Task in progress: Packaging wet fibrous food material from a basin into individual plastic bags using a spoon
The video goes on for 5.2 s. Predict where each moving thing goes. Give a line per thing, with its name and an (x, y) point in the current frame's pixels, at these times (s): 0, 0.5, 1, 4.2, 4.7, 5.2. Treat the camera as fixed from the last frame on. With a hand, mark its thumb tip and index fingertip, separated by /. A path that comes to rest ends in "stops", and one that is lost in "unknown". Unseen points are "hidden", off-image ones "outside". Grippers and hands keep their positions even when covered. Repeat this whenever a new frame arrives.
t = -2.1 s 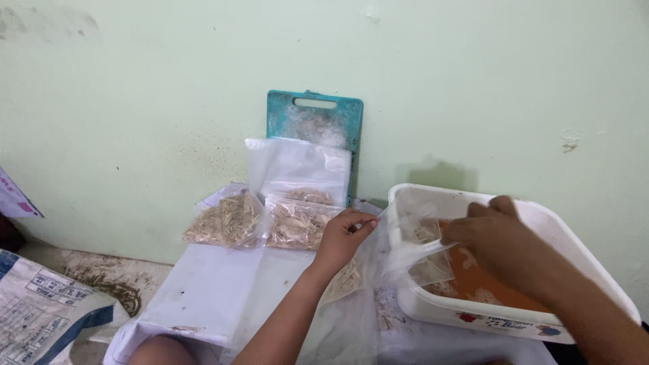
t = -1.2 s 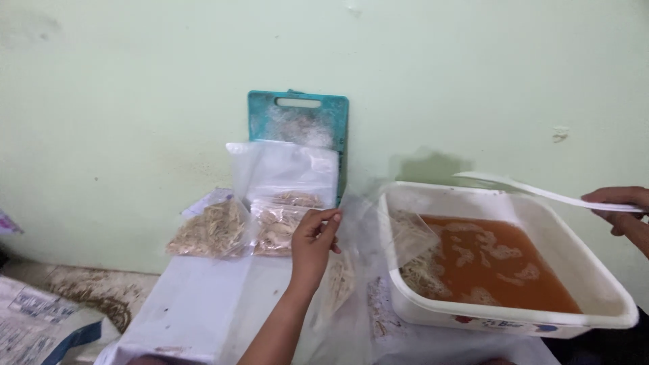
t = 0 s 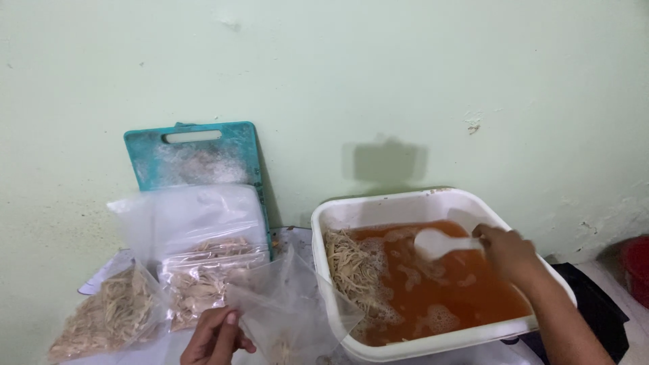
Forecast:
white plastic spoon: (453, 243) (471, 244) (457, 267) (413, 245) (411, 240) (415, 227)
left hand: (232, 322)/(237, 312) (225, 325)/(231, 317) (222, 328)/(228, 323) unknown
right hand: (481, 240)/(475, 239) (499, 240)/(494, 241) (483, 259)/(474, 261) (443, 242)/(438, 245) (442, 235)/(436, 236) (451, 227)/(446, 224)

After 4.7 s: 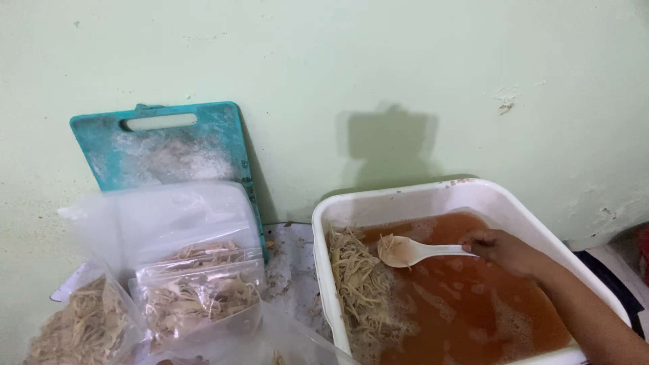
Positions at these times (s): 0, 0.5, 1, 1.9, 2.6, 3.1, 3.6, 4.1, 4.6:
white plastic spoon: (429, 250) (437, 239) (462, 265) (473, 281) (492, 275) (485, 276) (489, 278) (495, 284) (522, 349)
clear zip bag with a small portion of fibrous food: hidden (274, 327) (278, 359) outside outside outside outside outside outside
right hand: (470, 247)/(460, 246) (486, 243)/(477, 236) (523, 280)/(508, 267) (536, 314)/(526, 295) (549, 317)/(542, 297) (543, 313)/(542, 295) (543, 312)/(538, 296) (568, 334)/(542, 315) outside

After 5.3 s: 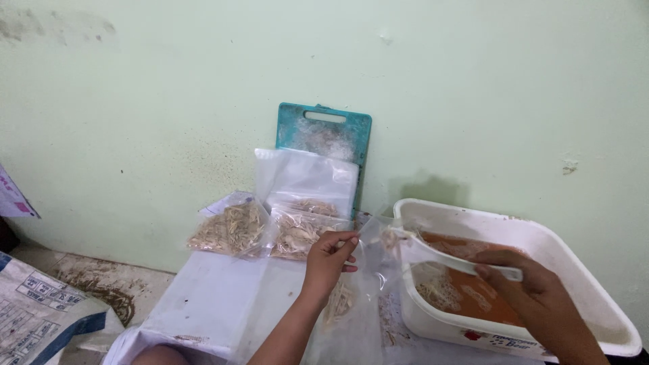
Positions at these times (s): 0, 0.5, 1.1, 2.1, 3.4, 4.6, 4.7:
white plastic spoon: (451, 262) (393, 257) (372, 262) (409, 261) (408, 250) (435, 246) (447, 257)
clear zip bag with a small portion of fibrous food: (365, 272) (368, 272) (363, 277) (385, 262) stops
left hand: (355, 241)/(360, 238) (324, 281)/(315, 270) (335, 291)/(314, 270) (332, 244)/(353, 244) (329, 253)/(342, 255) stops
right hand: (486, 271)/(473, 265) (425, 254)/(416, 250) (403, 260)/(394, 258) (454, 269)/(437, 260) (447, 260)/(429, 235) (477, 261)/(458, 253) (485, 267)/(467, 258)

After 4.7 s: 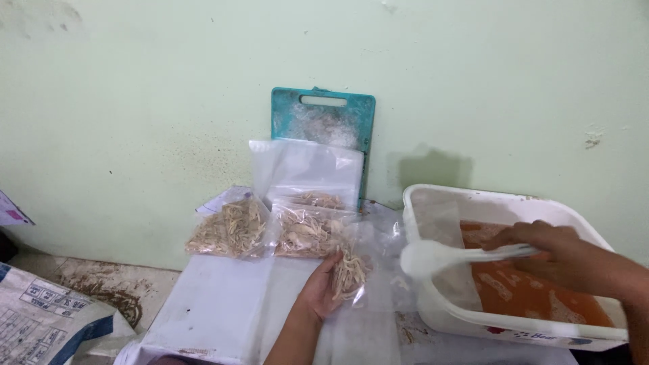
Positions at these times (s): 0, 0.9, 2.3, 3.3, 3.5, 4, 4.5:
white plastic spoon: (469, 255) (410, 263) (430, 273) (427, 259) (416, 265) (447, 262) (495, 262)
right hand: (514, 266)/(492, 256) (446, 263)/(437, 258) (475, 278)/(468, 276) (473, 248)/(470, 250) (457, 252)/(456, 254) (494, 250)/(476, 252) (566, 274)/(549, 272)

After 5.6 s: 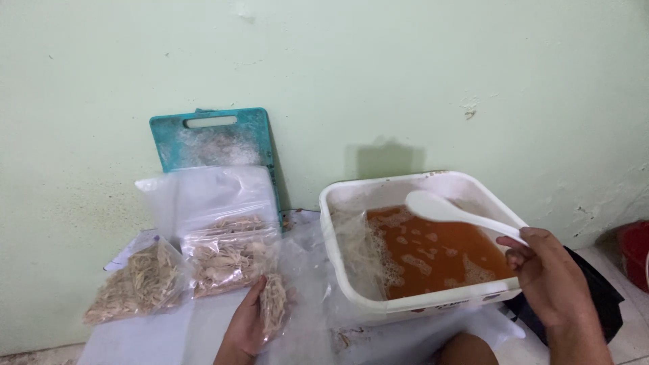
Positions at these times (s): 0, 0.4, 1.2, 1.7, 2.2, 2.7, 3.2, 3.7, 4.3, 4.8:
white plastic spoon: (471, 218) (449, 214) (434, 245) (435, 252) (427, 274) (403, 257) (358, 266) (428, 202) (434, 255) (478, 228)
clear zip bag with a small portion of fibrous food: (314, 282) (315, 278) (321, 272) (328, 272) (330, 268) (337, 274) (324, 282) (310, 269) (308, 266) (309, 263)
left hand: (260, 280)/(279, 284) (263, 282)/(280, 282) (278, 283)/(259, 264) (368, 287)/(350, 250) (343, 278)/(352, 264) (331, 273)/(338, 255) (296, 275)/(309, 263) (274, 252)/(280, 233) (271, 259)/(278, 246) (273, 264)/(280, 249)
right hand: (532, 234)/(522, 232) (475, 242)/(460, 233) (460, 266)/(454, 272) (468, 282)/(450, 284) (462, 292)/(451, 286) (452, 272)/(443, 261) (397, 259)/(380, 243) (475, 212)/(460, 208) (465, 263)/(454, 252) (498, 224)/(495, 227)

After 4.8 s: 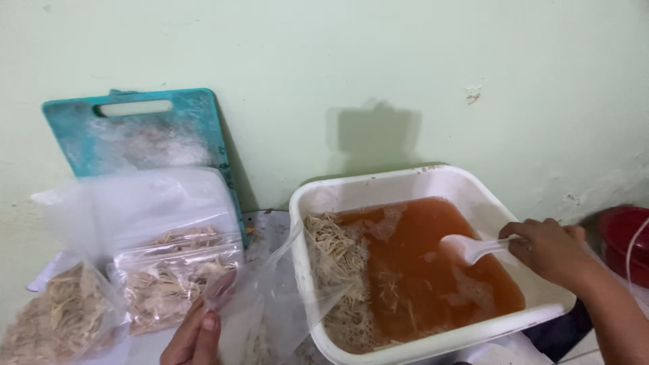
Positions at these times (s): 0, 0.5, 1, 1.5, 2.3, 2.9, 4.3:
white plastic spoon: (485, 246) (443, 271) (413, 284) (411, 288) (399, 264) (384, 264) (411, 267)
clear zip bag with a small portion of fibrous food: (269, 312) (270, 305) (274, 307) (276, 319) (260, 327) (257, 356) outside
left hand: (215, 319)/(227, 292) (212, 317)/(235, 294) (211, 324)/(232, 304) (217, 325)/(236, 307) (183, 346)/(204, 316) outside/(201, 333) (174, 360)/(202, 329)
right hand: (511, 244)/(506, 246) (467, 266)/(458, 264) (429, 272)/(431, 278) (429, 273)/(426, 278) (436, 259)/(430, 264) (420, 284)/(421, 278) (446, 295)/(450, 293)

